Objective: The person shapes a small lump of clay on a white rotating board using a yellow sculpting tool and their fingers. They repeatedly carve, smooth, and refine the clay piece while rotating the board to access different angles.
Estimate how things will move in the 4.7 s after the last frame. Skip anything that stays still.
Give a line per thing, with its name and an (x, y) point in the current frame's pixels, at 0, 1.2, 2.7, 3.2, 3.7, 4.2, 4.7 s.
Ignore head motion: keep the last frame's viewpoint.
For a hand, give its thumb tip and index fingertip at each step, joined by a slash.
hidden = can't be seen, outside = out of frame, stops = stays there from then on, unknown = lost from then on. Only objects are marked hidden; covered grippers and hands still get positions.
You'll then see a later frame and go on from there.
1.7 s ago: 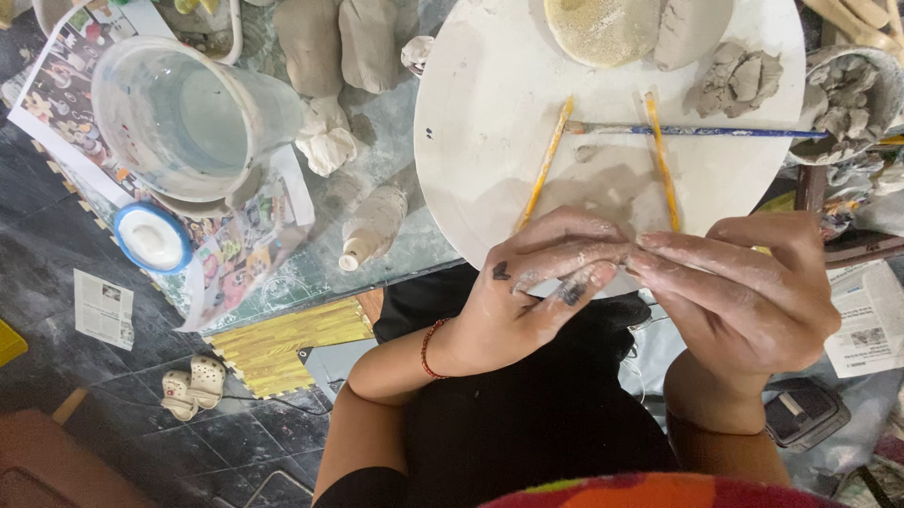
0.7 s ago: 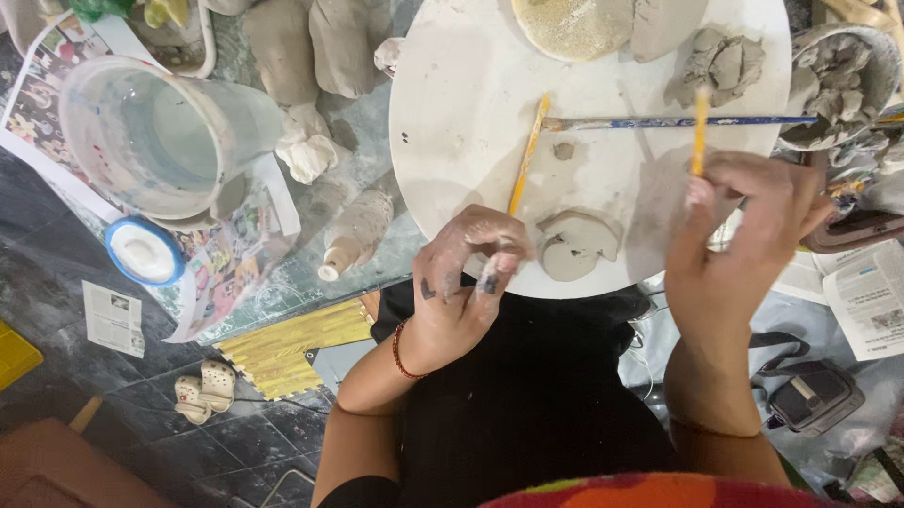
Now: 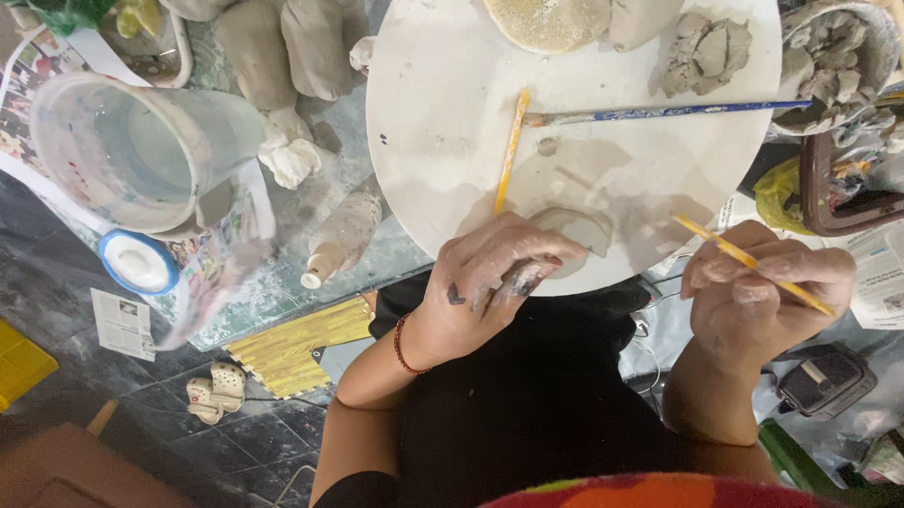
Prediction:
yellow sculpting tool: (753, 264) (730, 293) (691, 360) (699, 346) (717, 333) (728, 345) (743, 344)
left hand: (543, 266)/(568, 247) (557, 284)/(554, 292) (563, 276)/(571, 275) (567, 272)/(598, 276) (581, 297)/(600, 277) (593, 302)/(608, 272) (588, 303)/(600, 273)
right hand: (756, 287)/(771, 263) (762, 315)/(737, 286) (646, 356)/(640, 326) (667, 356)/(643, 313) (767, 363)/(730, 339) (735, 351)/(714, 330) (697, 345)/(683, 320)

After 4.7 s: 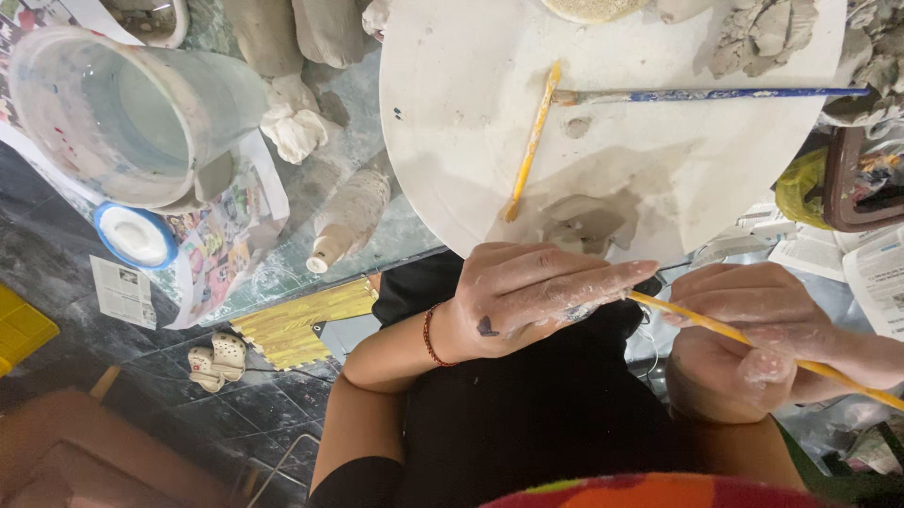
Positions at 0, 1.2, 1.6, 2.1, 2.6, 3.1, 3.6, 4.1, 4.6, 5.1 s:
yellow sculpting tool: (766, 349) (634, 292) (232, 124) (166, 72) (298, 43) (761, 293) (699, 270) (695, 286) (696, 295) (693, 298)
left hand: (611, 305)/(628, 275) (508, 328)/(487, 304) (398, 320)/(379, 322) (353, 321)/(303, 310) (416, 320)/(399, 285) (521, 254)/(529, 242) (565, 222)/(600, 203) (575, 218)/(594, 199) (570, 228)/(600, 206) (569, 225)/(596, 199)
right hand: (712, 346)/(699, 319) (629, 293)/(636, 253) (249, 136)/(213, 110) (173, 86)/(167, 60) (319, 57)/(323, 46) (770, 283)/(807, 278) (715, 263)/(751, 255) (703, 273)/(743, 269) (700, 291)/(706, 282) (703, 279)/(711, 287)

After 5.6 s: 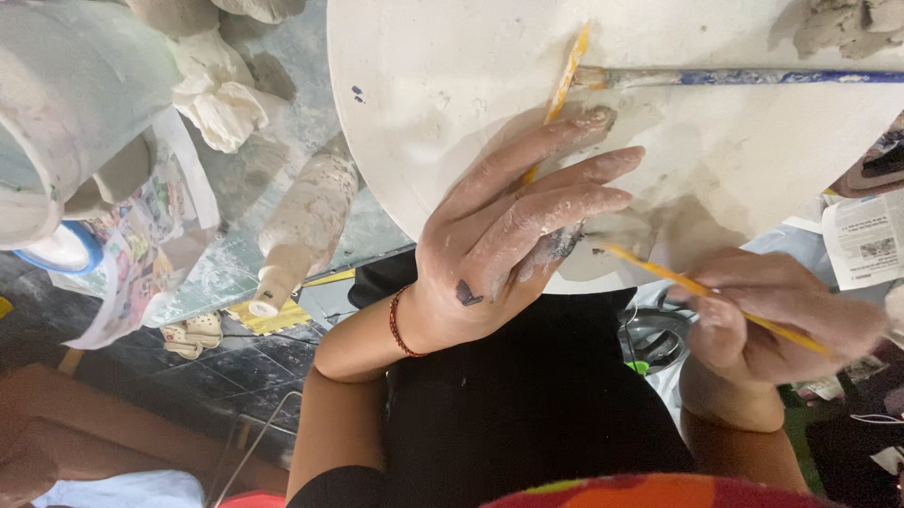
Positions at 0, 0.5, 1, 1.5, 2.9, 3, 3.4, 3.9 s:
yellow sculpting tool: (713, 298) (710, 317) (701, 321) (670, 318) (695, 315) (709, 300) (732, 269) (748, 290)
left hand: (582, 204)/(615, 179) (589, 208)/(620, 181) (587, 210)/(612, 185) (597, 215)/(615, 187) (596, 212)/(621, 187) (595, 208)/(625, 189) (597, 211)/(620, 188) (604, 215)/(624, 187)
right hand: (673, 329)/(650, 305) (676, 319)/(695, 304) (679, 328)/(715, 324) (658, 325)/(683, 317) (689, 341)/(707, 303) (678, 332)/(672, 313) (747, 268)/(746, 265) (743, 279)/(722, 272)

